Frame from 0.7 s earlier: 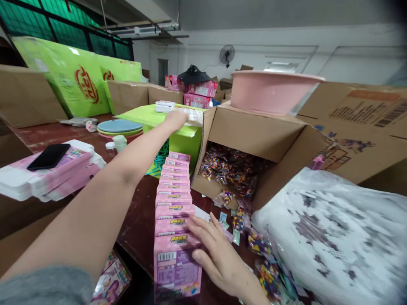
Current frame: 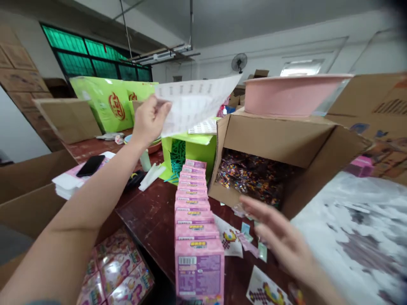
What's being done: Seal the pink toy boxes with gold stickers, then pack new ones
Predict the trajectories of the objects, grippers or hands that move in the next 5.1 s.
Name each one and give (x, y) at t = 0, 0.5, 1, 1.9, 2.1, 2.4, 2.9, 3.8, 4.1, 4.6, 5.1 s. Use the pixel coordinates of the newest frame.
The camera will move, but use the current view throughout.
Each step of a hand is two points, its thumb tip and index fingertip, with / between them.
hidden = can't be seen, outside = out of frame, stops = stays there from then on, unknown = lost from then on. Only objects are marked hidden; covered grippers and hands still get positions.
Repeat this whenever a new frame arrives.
white sheet of gold stickers: (194, 103) (220, 186) (229, 248) (217, 272) (212, 276) (209, 271) (210, 277) (213, 271) (216, 292) (205, 286) (197, 279)
left hand: (173, 102)/(171, 103) (186, 184)/(186, 175) (196, 240)/(197, 238) (184, 247)/(182, 240) (179, 241)/(173, 249) (177, 250)/(176, 246) (186, 268)/(186, 269) (178, 256)/(180, 250) (193, 279)/(190, 255) (178, 257)/(179, 240) (170, 249)/(166, 247)
right hand: (250, 218)/(243, 194) (246, 189)/(244, 186) (260, 251)/(249, 218) (242, 268)/(248, 270) (245, 264)/(255, 282) (244, 273)/(247, 270) (225, 289)/(229, 252) (244, 273)/(250, 272) (236, 287)/(242, 287) (243, 278)/(248, 286) (238, 278)/(238, 277)

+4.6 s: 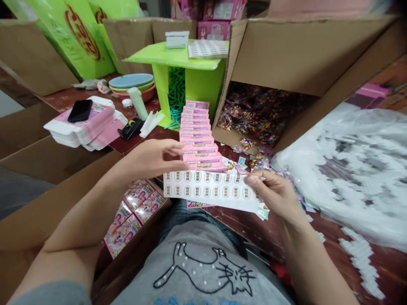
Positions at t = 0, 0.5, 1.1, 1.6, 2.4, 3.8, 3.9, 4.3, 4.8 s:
white sheet of gold stickers: (213, 188) (204, 185) (198, 204) (199, 204) (192, 191) (192, 162) (193, 162) (194, 157) (194, 151)
left hand: (189, 169)/(188, 161) (180, 171)/(176, 171) (170, 182)/(164, 187) (170, 183)/(165, 186) (165, 172)/(162, 176) (168, 149)/(167, 154) (168, 149)/(167, 154) (172, 143)/(170, 148) (173, 138)/(173, 144)
right hand: (246, 178)/(246, 186) (240, 181)/(238, 183) (239, 174)/(240, 177) (206, 168)/(205, 166) (201, 156)/(200, 155) (197, 138)/(201, 140) (196, 138)/(200, 139) (197, 138)/(196, 141) (196, 132)/(197, 129)

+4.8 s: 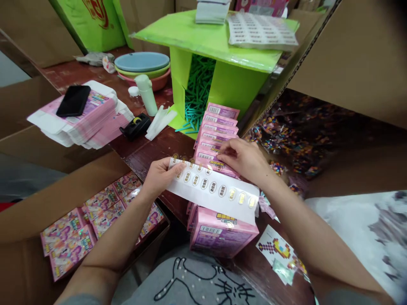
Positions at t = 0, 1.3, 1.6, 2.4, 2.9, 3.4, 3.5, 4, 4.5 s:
white sheet of gold stickers: (213, 189) hidden (214, 172) (223, 175) (229, 166) (227, 160) (226, 158) (232, 150) (220, 143)
right hand: (218, 155)/(219, 150) (203, 131)/(196, 132) (240, 137)/(231, 141) (222, 134)/(224, 132) (218, 133)/(218, 139) (221, 123)/(223, 117) (222, 122)/(223, 118) (217, 115)/(220, 120) (225, 115)/(224, 107)

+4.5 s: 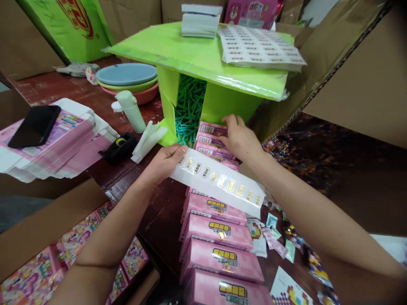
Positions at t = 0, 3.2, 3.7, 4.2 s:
row of pink toy boxes: (216, 212) (233, 256) (196, 245) (210, 220)
white sheet of gold stickers: (218, 180) outside outside outside
left hand: (192, 147)/(183, 161) (139, 274)/(145, 283) outside outside
right hand: (220, 137)/(218, 128) (309, 240)/(292, 220) (231, 152)/(208, 152) (248, 142)/(214, 141)

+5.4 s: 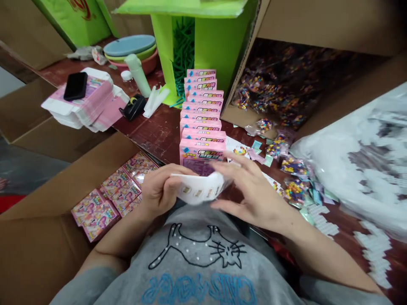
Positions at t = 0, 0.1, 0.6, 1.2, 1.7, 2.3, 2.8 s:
white sheet of gold stickers: (197, 186) (202, 187) (224, 192) (217, 189) (198, 186) (180, 184) (182, 176)
left hand: (174, 177)/(189, 179) (186, 183)/(194, 173) (191, 167)/(185, 176) (191, 165)/(186, 166) (170, 159)/(166, 162) (153, 161)/(150, 166) (155, 152)/(153, 157)
right hand: (216, 202)/(215, 170) (221, 192)/(218, 181) (260, 177)/(258, 182) (248, 171)/(247, 174) (238, 169)/(235, 168) (204, 150)/(208, 151) (204, 153)/(204, 152)

